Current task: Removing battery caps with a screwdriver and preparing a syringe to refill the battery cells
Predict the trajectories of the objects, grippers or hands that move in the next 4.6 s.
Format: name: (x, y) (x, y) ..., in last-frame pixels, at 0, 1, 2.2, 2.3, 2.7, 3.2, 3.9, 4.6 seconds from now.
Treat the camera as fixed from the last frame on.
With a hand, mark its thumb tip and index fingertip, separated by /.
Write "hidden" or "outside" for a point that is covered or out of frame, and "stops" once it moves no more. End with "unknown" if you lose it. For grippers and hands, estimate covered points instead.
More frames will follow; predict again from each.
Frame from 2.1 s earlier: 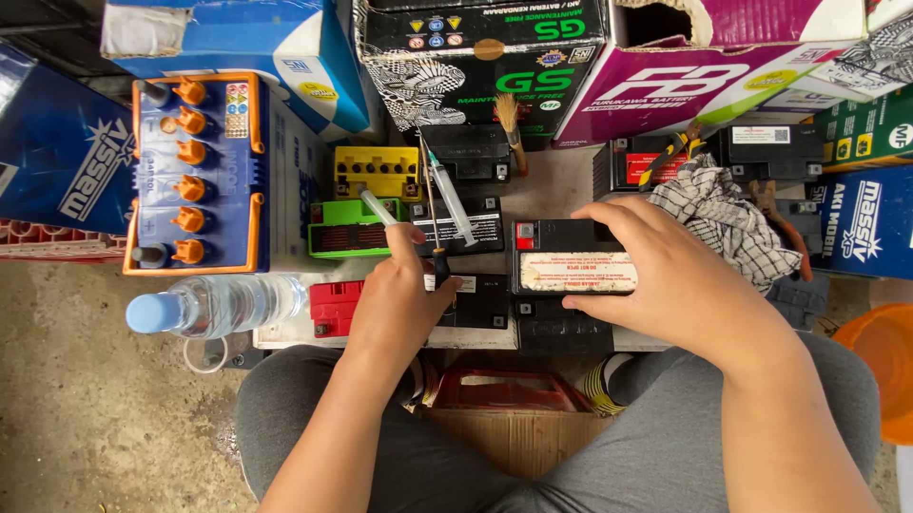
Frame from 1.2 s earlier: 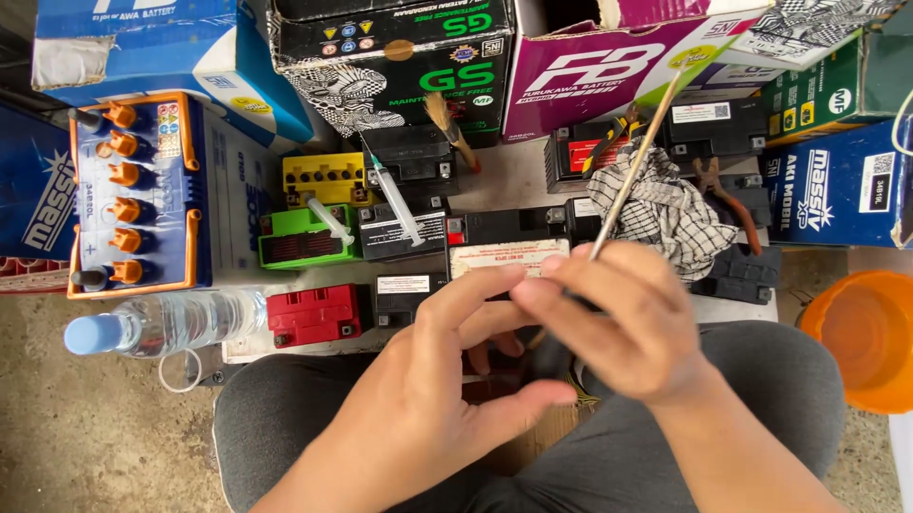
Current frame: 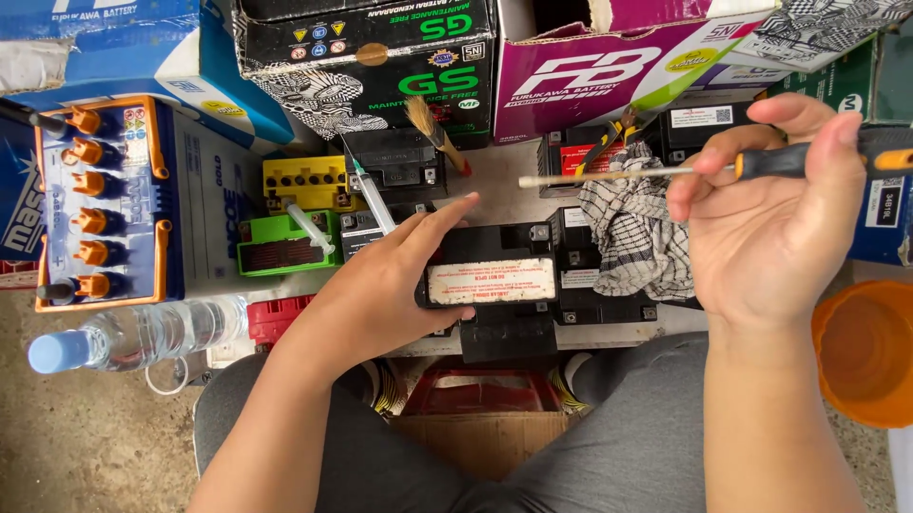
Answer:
screwdriver with black and orange handle: (709, 170) (550, 186) (596, 178) (582, 189) (562, 192) (549, 175) (740, 190) (716, 247)
black battery with red terminal: (489, 264) (486, 255) (498, 238) (496, 232) (500, 245) (501, 255) (491, 247) (490, 245)
white battery cover strip with red text: (491, 281) (497, 267) (513, 230) (510, 222) (509, 225) (508, 236) (489, 227) (490, 224)
left hand: (465, 319)/(477, 198) (513, 342)/(453, 228) (526, 312)/(474, 162) (538, 297)/(458, 165) (514, 335)/(453, 181) (489, 296)/(499, 185) (500, 293)/(465, 202) (509, 290)/(482, 195)
right hand: (848, 124)/(759, 113) (538, 197)/(533, 179) (597, 183)/(584, 167) (574, 196)/(564, 179) (558, 197)/(545, 183) (556, 184)/(548, 165) (877, 174)/(819, 151) (821, 259)/(791, 222)

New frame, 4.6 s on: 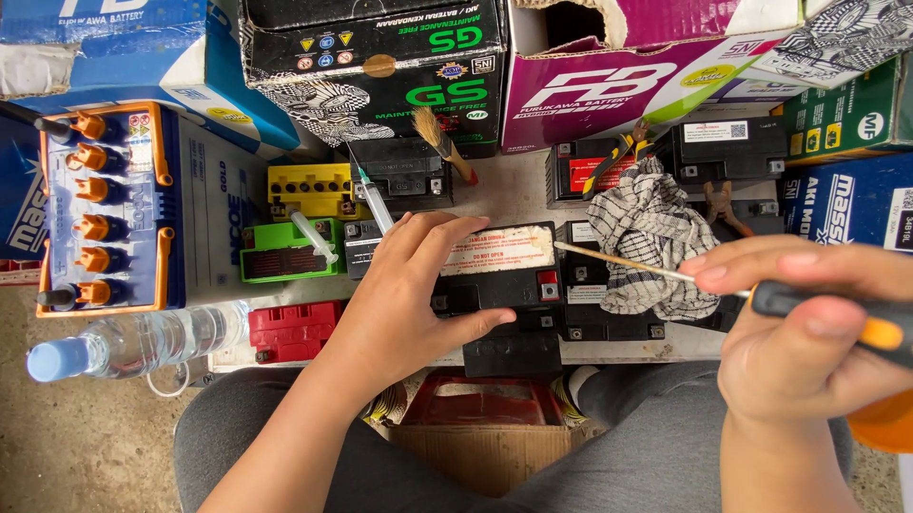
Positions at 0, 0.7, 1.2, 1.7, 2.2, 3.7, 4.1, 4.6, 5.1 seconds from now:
screwdriver with black and orange handle: (728, 289) (720, 283) (751, 264) (774, 251) (766, 217) (674, 207) (671, 204) (661, 200) (640, 192)
white battery cover strip with red text: (492, 249) (493, 250) (493, 249) (493, 248) (469, 223) (367, 235) stops
left hand: (510, 318)/(484, 220) (510, 318)/(486, 219) (510, 330)/(485, 220) (484, 281)/(484, 220) (457, 265)/(450, 200) (381, 253)/(350, 222) (386, 256)/(355, 215) (322, 257)/(318, 221) (334, 321)/(334, 308)
right hand: (841, 315)/(808, 266) (845, 281)/(793, 276) (890, 248)/(828, 252) (902, 221)/(841, 235) (896, 199)/(842, 197) (787, 205)/(745, 194) (782, 201)/(738, 190) (765, 193)/(726, 186) (719, 187)/(689, 176)

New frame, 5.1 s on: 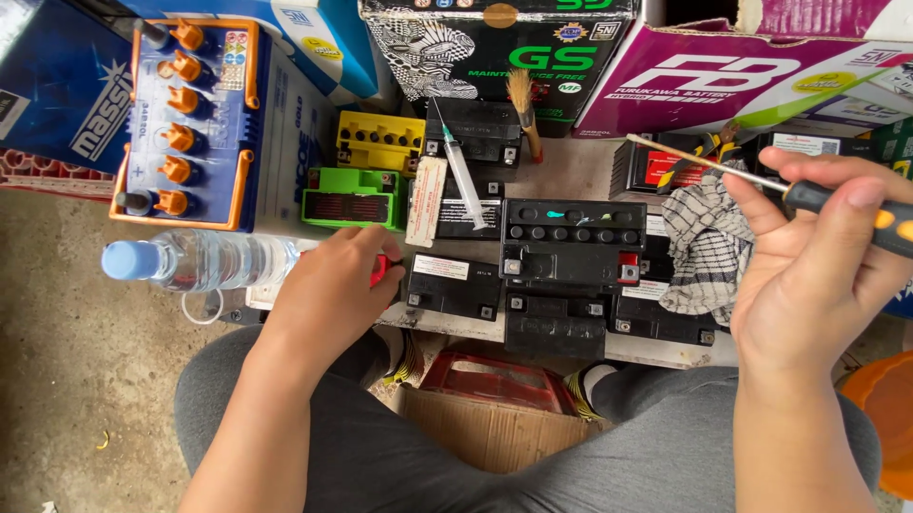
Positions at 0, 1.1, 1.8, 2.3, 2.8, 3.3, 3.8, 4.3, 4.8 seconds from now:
screwdriver with black and orange handle: (767, 182) (664, 220) (652, 211) stops
small clear syringe without needle: hidden hidden hidden hidden (411, 314) (358, 212) (364, 150) (373, 162) (375, 162)
left hand: (393, 275)/(393, 263) (414, 343)/(399, 316) (433, 356)/(416, 316) (438, 366)/(425, 328) (412, 324)/(420, 312) (363, 191)/(358, 186) (372, 152)/(358, 141) (376, 146)/(357, 127) (430, 145)/(410, 112)
right hand: (864, 186)/(816, 175) (695, 275)/(645, 226) (660, 255)/(642, 234) (658, 259)/(645, 228) (660, 254)/(644, 226) (657, 221)/(635, 191) (650, 216)/(633, 187) (656, 230)/(633, 183) (660, 199)/(645, 168)

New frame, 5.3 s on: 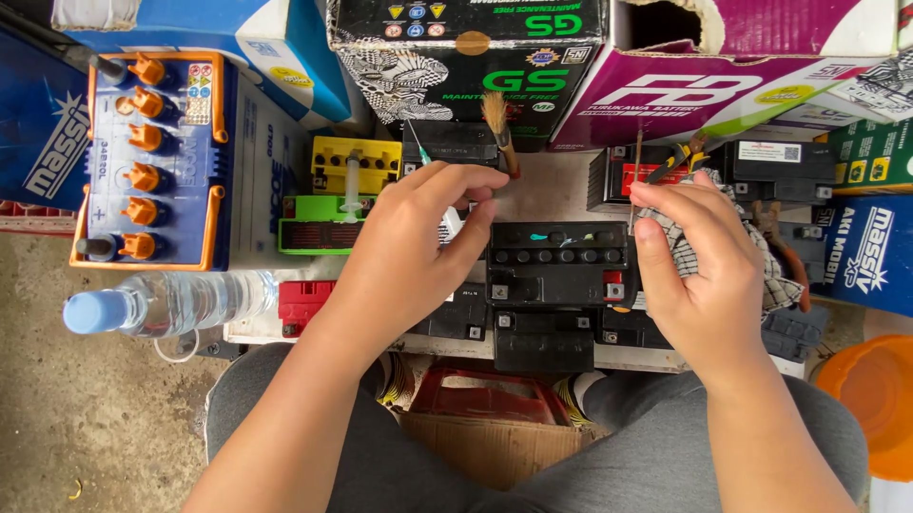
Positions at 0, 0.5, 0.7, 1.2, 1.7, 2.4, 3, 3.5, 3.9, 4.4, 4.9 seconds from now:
screwdriver with black and orange handle: (631, 222) (631, 222) (631, 222) (634, 221) (700, 201) (734, 260) (685, 259) (690, 248) (685, 215) (667, 211) (659, 209)
left hand: (489, 209)/(509, 184) (502, 251)/(517, 184) (504, 251)/(516, 183) (505, 251)/(513, 183) (499, 239)/(506, 177) (459, 234)/(482, 191) (482, 284)/(501, 240) (475, 284)/(499, 259) (479, 277)/(499, 256) (489, 269)/(497, 256) (490, 260)/(495, 247)
right hand: (646, 220)/(638, 193) (648, 269)/(638, 230) (621, 304)/(628, 246) (614, 318)/(628, 271) (739, 236)/(746, 205) (858, 250)/(872, 227) (774, 233)/(808, 226) (779, 208)/(803, 198) (773, 157)/(775, 167) (743, 150)/(735, 164) (734, 157)/(725, 156)

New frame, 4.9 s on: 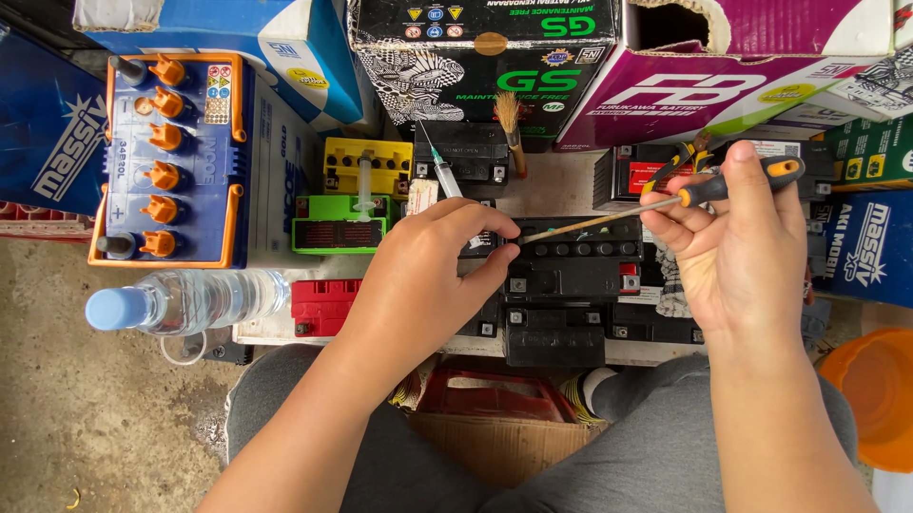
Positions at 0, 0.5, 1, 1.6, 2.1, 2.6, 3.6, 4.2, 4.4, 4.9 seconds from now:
screwdriver with black and orange handle: (665, 202) (667, 202) (702, 204) (696, 211) (725, 226) (736, 227) (719, 217) (702, 205) (691, 204) (688, 204)
small black rubber cell cap: (514, 241) (507, 235) (361, 221) (364, 240) (368, 241) (364, 237) (373, 238) stops
left hand: (506, 251)/(511, 238) (501, 245)/(509, 232) (354, 231)/(358, 214) (354, 247)/(361, 240) (359, 246)/(369, 246) (357, 245)/(360, 233) (526, 296)/(539, 248) (532, 298)/(537, 251) (532, 298)/(536, 252) (525, 270)/(530, 237)
right hand: (739, 150)/(729, 150) (749, 150)/(729, 161) (808, 150)/(773, 164) (798, 159)/(771, 168) (831, 185)/(763, 201) (837, 185)/(767, 205) (834, 164)/(814, 147) (783, 143)/(775, 155) (768, 141)/(752, 158) (770, 141)/(749, 161)

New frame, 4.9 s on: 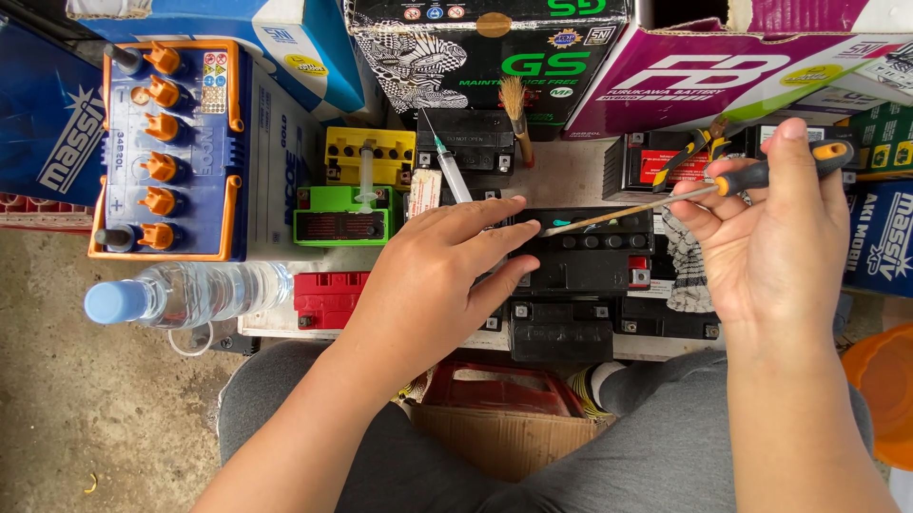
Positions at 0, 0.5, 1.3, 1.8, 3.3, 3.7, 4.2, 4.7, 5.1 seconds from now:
screwdriver with black and orange handle: (702, 192) (705, 190) (702, 191) (702, 191) (772, 215) (767, 238) (758, 196) (731, 193) (726, 192)
small black rubber cell cap: (539, 235) (539, 235) (424, 199) (361, 227) stops
left hand: (528, 262)/(533, 228) (532, 245)/(531, 232) (413, 205)/(422, 191) (337, 242)/(357, 222) (562, 286)/(560, 217) (554, 291)/(562, 220) (556, 289)/(561, 238) (554, 291)/(555, 240) (556, 286)/(553, 236)
right hand: (793, 123)/(770, 145) (808, 124)/(781, 146) (817, 126)/(773, 142) (815, 132)/(785, 143) (896, 179)/(817, 184) (896, 204)/(816, 214) (870, 129)/(794, 160) (824, 122)/(800, 140) (820, 121)/(793, 144)

